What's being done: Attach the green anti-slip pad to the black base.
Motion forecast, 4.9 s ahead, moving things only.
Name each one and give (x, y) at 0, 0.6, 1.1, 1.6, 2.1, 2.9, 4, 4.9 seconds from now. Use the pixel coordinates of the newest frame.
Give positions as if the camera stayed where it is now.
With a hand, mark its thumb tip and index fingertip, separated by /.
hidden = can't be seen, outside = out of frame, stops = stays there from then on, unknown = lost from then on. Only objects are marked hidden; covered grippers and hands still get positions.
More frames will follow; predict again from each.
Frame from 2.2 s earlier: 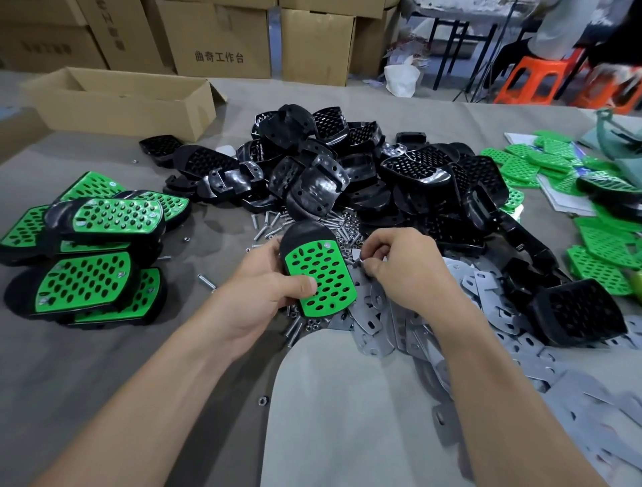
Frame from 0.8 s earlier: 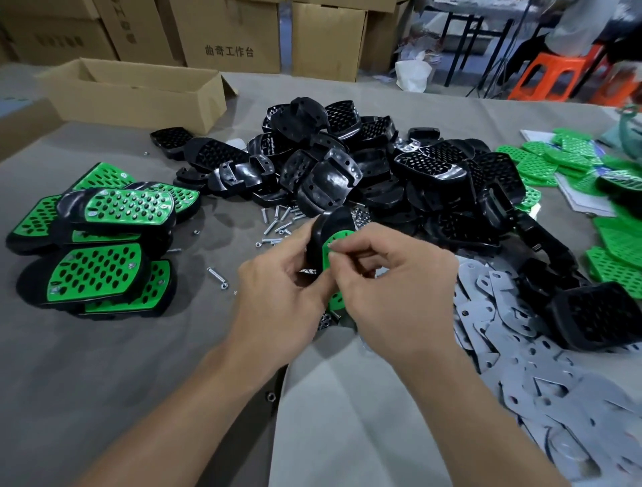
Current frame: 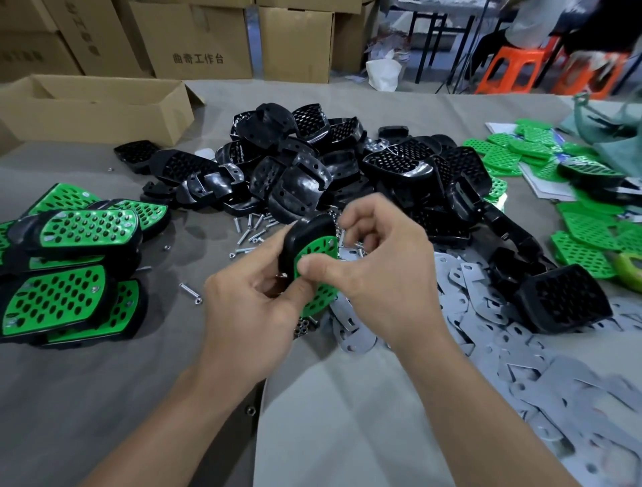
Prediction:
black base with green perforated pad: (313, 261) (306, 298) (268, 255) (287, 235) (276, 239) (283, 236) (300, 243) (295, 246)
silver screw: hidden hidden (249, 238) (260, 221) (254, 224) (272, 220) (280, 229) (273, 230)
silver screw: hidden hidden (352, 253) (359, 251) (303, 259) (291, 277) (307, 284) (303, 285)
left hand: (313, 272)/(313, 222) (300, 261)/(317, 249) (245, 233)/(258, 239) (281, 290)/(279, 217) (275, 296)/(265, 216) (285, 281)/(262, 199) (301, 281)/(303, 262) (292, 286)/(298, 264)
right hand: (299, 261)/(336, 230) (309, 245)/(309, 276) (361, 251)/(350, 251) (365, 243)/(362, 248) (313, 262)/(308, 260) (299, 281)/(297, 287) (307, 295)/(306, 249) (302, 287)/(307, 252)

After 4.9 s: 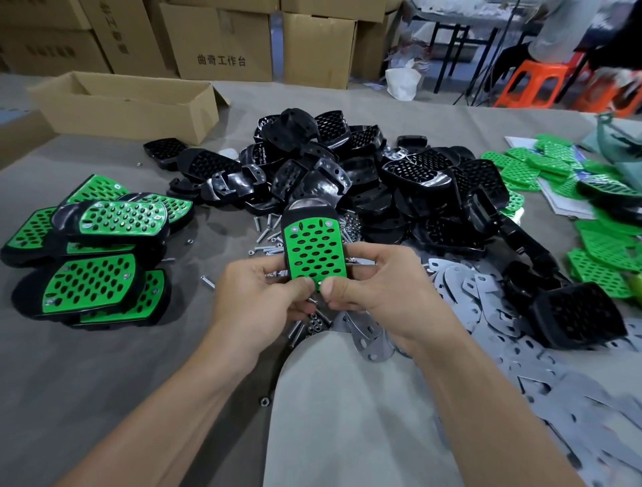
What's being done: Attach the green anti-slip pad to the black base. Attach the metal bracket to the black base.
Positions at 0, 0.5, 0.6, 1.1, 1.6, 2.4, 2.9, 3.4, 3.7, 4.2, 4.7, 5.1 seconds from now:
black base with green perforated pad: (314, 247) (325, 235) (323, 233) (318, 234) (313, 243) (327, 248) (368, 342) (348, 414) (351, 430) (351, 427) (357, 390) (357, 383)
silver screw: (294, 230) (306, 219) (304, 216) (298, 217) (291, 232) (309, 242) (320, 310) (333, 393) (342, 451) (339, 443) (366, 411) (385, 388)
silver screw: (319, 285) hidden hidden hidden hidden hidden hidden (330, 376) (335, 390) (335, 386) (317, 399) (314, 400)
left hand: (308, 285)/(315, 264) (341, 274)/(333, 247) (341, 272)/(331, 242) (319, 293)/(326, 251) (316, 292)/(316, 263) (321, 261)/(301, 205) (340, 356)/(363, 318) (322, 453)/(348, 428) outside/(372, 451) (365, 482)/(356, 380) (335, 427)/(337, 345) (341, 435)/(363, 364)
right hand: (319, 287)/(325, 254) (336, 283)/(330, 247) (336, 278)/(327, 245) (334, 275)/(321, 254) (334, 281)/(320, 261) (343, 278)/(331, 264) (370, 360)/(366, 324) (406, 456)/(367, 421) (402, 445)/(371, 403) (365, 470)/(367, 403) (402, 406)/(345, 363) (377, 293)/(354, 278)

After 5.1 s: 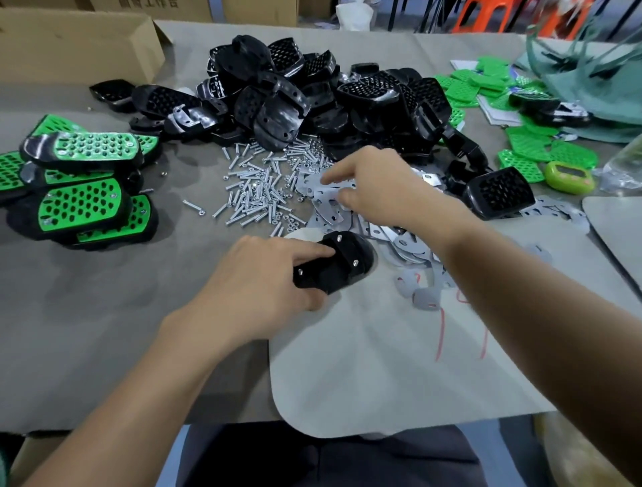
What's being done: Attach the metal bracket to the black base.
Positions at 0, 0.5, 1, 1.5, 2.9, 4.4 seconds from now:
black base with green perforated pad: (333, 261) (318, 268) (328, 268) stops
silver screw: (355, 263) (334, 261) (333, 237) stops
silver screw: (300, 271) (317, 281) (338, 292) stops
curved gray metal bracket: (329, 191) (328, 201) (357, 198) (337, 270) (346, 273) (342, 269)
left hand: (324, 294)/(336, 242) (355, 285)/(329, 306) (280, 251)/(286, 238) (307, 249)/(309, 232) (312, 254)/(317, 236) (342, 318)/(326, 304)
right hand: (342, 191)/(321, 182) (336, 204)/(327, 202) (353, 184)/(353, 182) (335, 248)/(337, 246) (338, 257)/(343, 249) (335, 304)/(329, 273)

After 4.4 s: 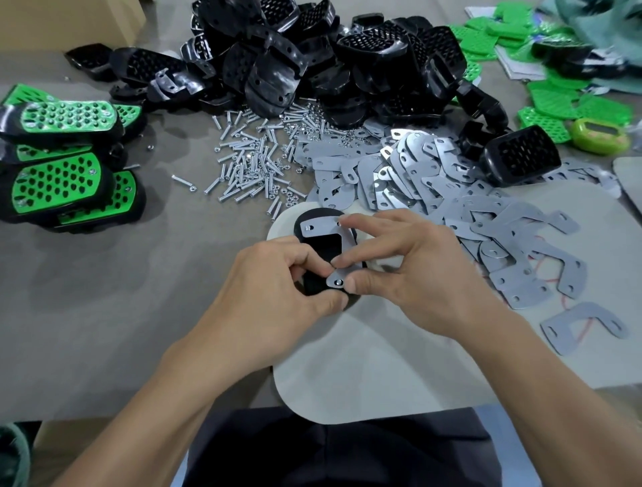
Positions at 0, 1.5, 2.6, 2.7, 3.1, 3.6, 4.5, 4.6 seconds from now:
curved gray metal bracket: hidden hidden (334, 152) (334, 152) (327, 101) (303, 175) (319, 258) (321, 255)
left hand: (348, 299)/(329, 284) (339, 263)/(339, 260) (303, 208)/(309, 212) (303, 209)/(308, 213) (304, 207)/(308, 213) (304, 172)/(301, 174) (312, 242)/(297, 262) (315, 249)/(307, 266)
right hand: (339, 284)/(331, 250) (374, 160)/(347, 152) (327, 142)/(339, 142) (329, 143)/(345, 142) (331, 75)/(329, 67) (307, 119)/(309, 154) (320, 214)/(356, 221) (324, 207)/(360, 215)

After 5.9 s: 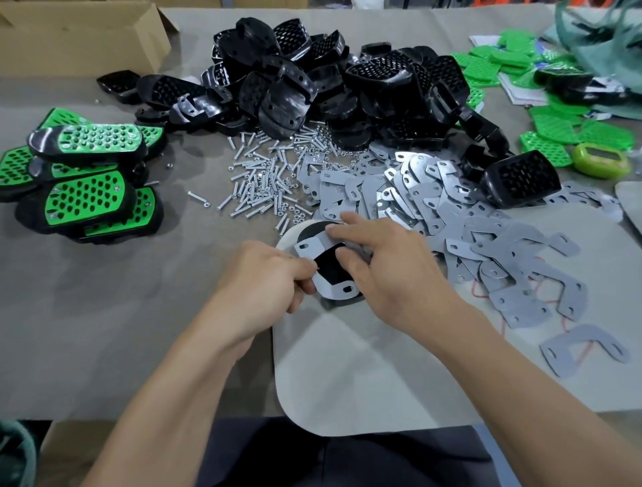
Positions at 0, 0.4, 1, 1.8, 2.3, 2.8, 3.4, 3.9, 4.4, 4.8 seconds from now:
black base with green perforated pad: (332, 262) (332, 262) (332, 262) (311, 242) stops
silver screw: (354, 286) (354, 286) (354, 286) (314, 266) (317, 267) (317, 267) (317, 267) hidden hidden hidden
curved gray metal bracket: (346, 246) (346, 246) (346, 246) (323, 234) (312, 235) stops
curved gray metal bracket: (318, 273) (326, 270) (325, 268) (294, 239) (297, 219) stops
small silver nut: hidden hidden hidden hidden hidden hidden (313, 209) (321, 214) (323, 216) (325, 220)
left hand: (313, 265)/(310, 296) (324, 269)/(330, 284) (326, 261)/(318, 294) (301, 247)/(289, 220) (304, 256)/(292, 238) (302, 260)/(292, 230) (298, 258)/(284, 245) (314, 252)/(341, 228) (311, 250)/(344, 197) (310, 255)/(341, 207)
right hand: (343, 246)/(326, 233) (347, 261)/(328, 232) (351, 300)/(327, 228) (310, 281)/(311, 206) (332, 202)/(314, 181) (297, 169)/(301, 160) (325, 207)/(315, 212) (326, 213)/(324, 218) (332, 216)/(323, 215) (333, 218)/(338, 214)

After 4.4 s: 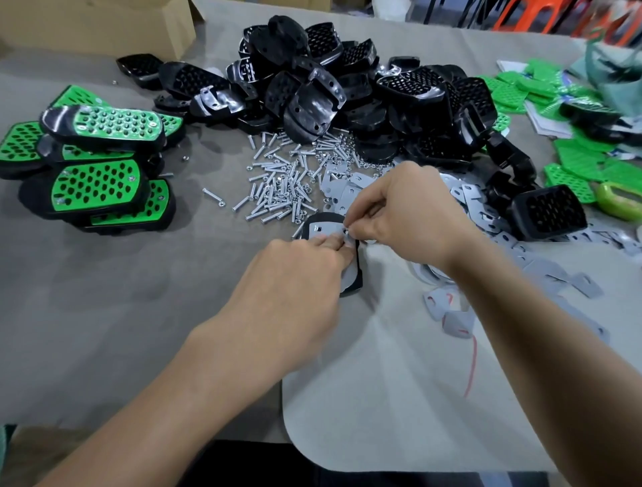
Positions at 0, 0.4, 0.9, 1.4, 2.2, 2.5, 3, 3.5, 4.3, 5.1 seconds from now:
small silver nut: hidden hidden hidden hidden hidden hidden hidden (311, 187) (382, 274) (358, 228)
left hand: (331, 265)/(370, 213) (329, 270)/(366, 223) (332, 266)/(370, 217) (332, 271)/(374, 217) (331, 274)/(370, 219) (330, 278)/(366, 225) (329, 274)/(370, 218) (330, 279)/(362, 229) (331, 271)/(366, 230) (336, 268)/(373, 218)
right hand: (355, 231)/(346, 229) (356, 233)/(362, 230) (383, 233)/(342, 224) (371, 239)/(347, 230) (355, 233)/(355, 240) (342, 229)/(347, 232) (360, 232)/(351, 240) (322, 178)/(310, 181) (382, 263)/(386, 269) (361, 230)/(360, 227)

